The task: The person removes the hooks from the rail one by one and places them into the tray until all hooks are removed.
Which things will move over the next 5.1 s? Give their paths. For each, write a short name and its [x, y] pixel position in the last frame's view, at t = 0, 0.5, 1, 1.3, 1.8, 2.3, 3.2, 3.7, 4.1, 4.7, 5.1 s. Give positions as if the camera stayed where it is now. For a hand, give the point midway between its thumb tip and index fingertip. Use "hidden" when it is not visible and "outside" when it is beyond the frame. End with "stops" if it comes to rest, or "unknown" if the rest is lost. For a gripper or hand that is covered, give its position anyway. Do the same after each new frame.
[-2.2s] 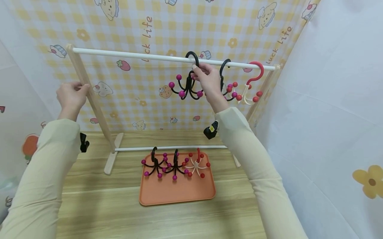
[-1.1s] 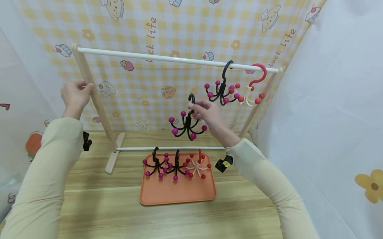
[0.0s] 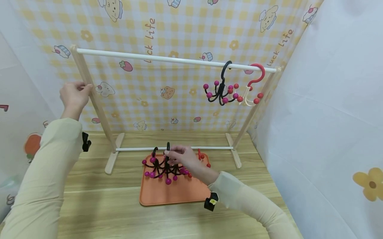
black hook with magenta ball tips: [167, 164] [157, 179] [154, 185] stops
right hand: [163, 154] [153, 171] [148, 179] [149, 180] [148, 181] [154, 174] [186, 116] [206, 87] [220, 77] [218, 69] [220, 69]

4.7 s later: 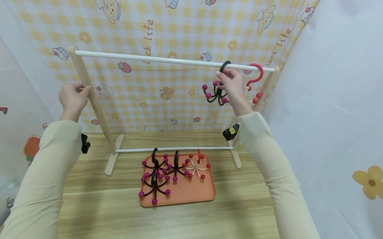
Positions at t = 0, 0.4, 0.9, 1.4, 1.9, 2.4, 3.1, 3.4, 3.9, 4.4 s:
black hook with magenta ball tips: [220, 89] [218, 89] [217, 81] [212, 97] [204, 115] [198, 129] [191, 150] [188, 158] [182, 175] [180, 181]
right hand: [217, 70] [218, 69] [219, 64] [213, 74] [204, 95] [198, 112] [190, 136] [187, 145] [180, 165] [178, 173]

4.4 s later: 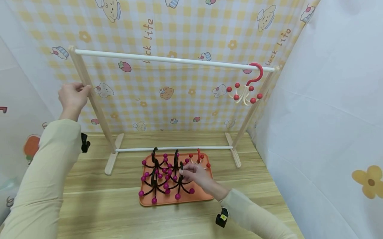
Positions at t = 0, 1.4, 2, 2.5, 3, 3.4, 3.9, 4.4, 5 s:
right hand: [178, 173] [177, 182] [175, 180] [189, 160] [212, 123] [234, 99] [256, 78] [262, 72] [256, 72]

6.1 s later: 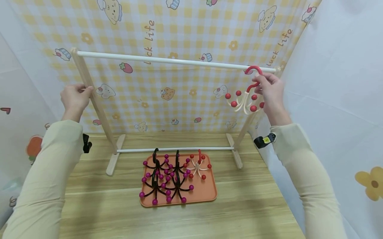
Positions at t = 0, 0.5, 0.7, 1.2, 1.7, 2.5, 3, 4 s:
red and cream hook with red ball tips: [246, 96] [232, 117] [228, 127] [221, 144] [215, 162] [204, 179] [206, 178] [201, 183]
right hand: [255, 74] [239, 98] [234, 109] [226, 129] [219, 148] [208, 168] [208, 169] [201, 177]

